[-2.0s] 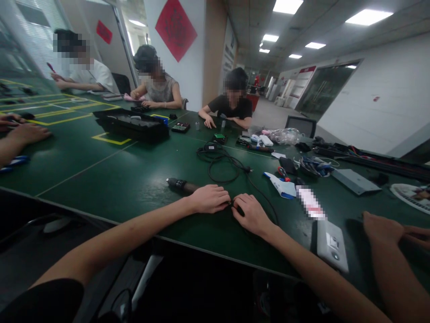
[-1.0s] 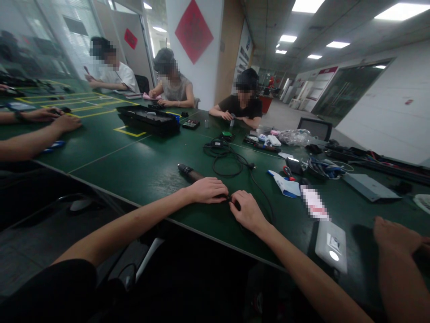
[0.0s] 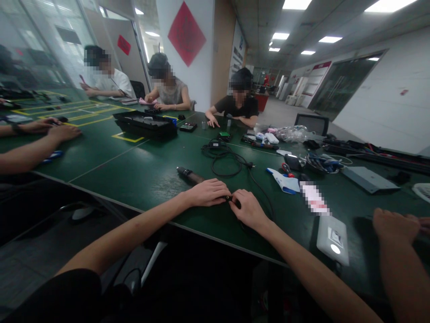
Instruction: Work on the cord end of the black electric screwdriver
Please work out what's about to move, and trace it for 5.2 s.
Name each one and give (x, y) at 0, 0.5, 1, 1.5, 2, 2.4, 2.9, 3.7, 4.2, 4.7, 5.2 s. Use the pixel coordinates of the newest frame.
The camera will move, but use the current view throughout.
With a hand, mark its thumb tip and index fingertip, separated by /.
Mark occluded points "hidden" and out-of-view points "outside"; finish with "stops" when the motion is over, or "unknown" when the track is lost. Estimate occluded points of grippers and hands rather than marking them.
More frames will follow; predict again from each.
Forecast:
right hand: (232, 202)/(234, 204) (231, 203)/(234, 204) (232, 202)/(234, 204) (233, 202)/(234, 204) (232, 202)/(234, 203) (232, 203)/(234, 203) (231, 203)/(233, 204) (256, 228)/(258, 216) (251, 208)/(258, 199) (252, 197)/(256, 191) (235, 204)/(235, 205)

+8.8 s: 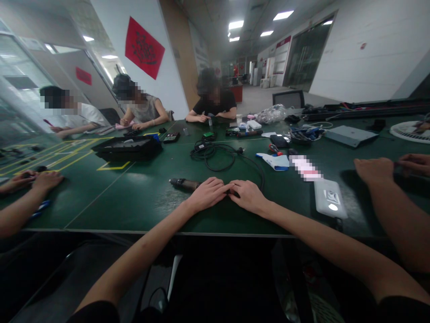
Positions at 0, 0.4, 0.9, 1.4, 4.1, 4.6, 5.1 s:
black corded electric screwdriver: (193, 186) (193, 186) (193, 186) (193, 186) (196, 187) (194, 189) (193, 200)
right hand: (230, 194)/(230, 192) (231, 194)/(229, 191) (231, 194)/(229, 190) (231, 194)/(231, 193) (231, 196)/(233, 196) (231, 201)/(231, 199) (235, 212)/(233, 214)

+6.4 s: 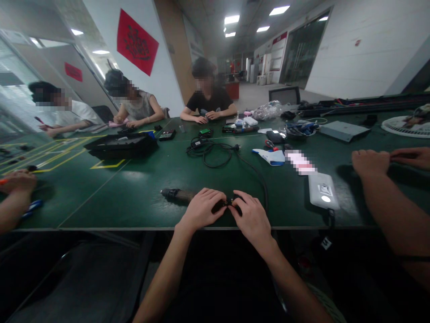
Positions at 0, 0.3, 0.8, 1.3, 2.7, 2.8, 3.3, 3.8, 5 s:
black corded electric screwdriver: (189, 196) (190, 197) (189, 196) (153, 193) (142, 198) (159, 197) (195, 195) stops
left hand: (225, 205)/(226, 202) (225, 206)/(226, 202) (226, 206)/(229, 205) (190, 188)/(190, 187) (218, 200)/(218, 203) (235, 208)/(236, 208) (246, 220)/(249, 214) (235, 204)/(234, 208) (229, 212)/(232, 214)
right hand: (233, 206)/(232, 205) (233, 206)/(231, 206) (233, 206)/(231, 206) (235, 205)/(234, 195) (237, 203)/(233, 194) (242, 201)/(239, 187) (248, 201)/(242, 199) (243, 204)/(240, 203) (245, 208)/(246, 190)

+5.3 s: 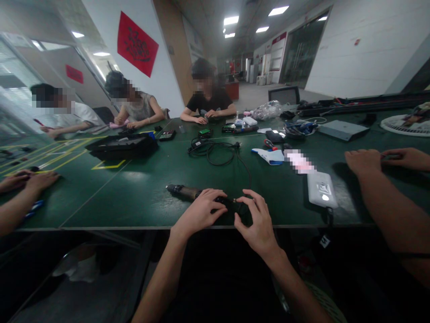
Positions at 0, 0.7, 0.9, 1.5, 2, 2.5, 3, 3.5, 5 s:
left hand: (226, 209)/(229, 211) (228, 205)/(231, 205) (228, 205)/(230, 205) (225, 203)/(229, 200) stops
right hand: (239, 212)/(238, 201) (241, 211)/(238, 209) (238, 207)/(238, 207) (232, 203)/(231, 204) stops

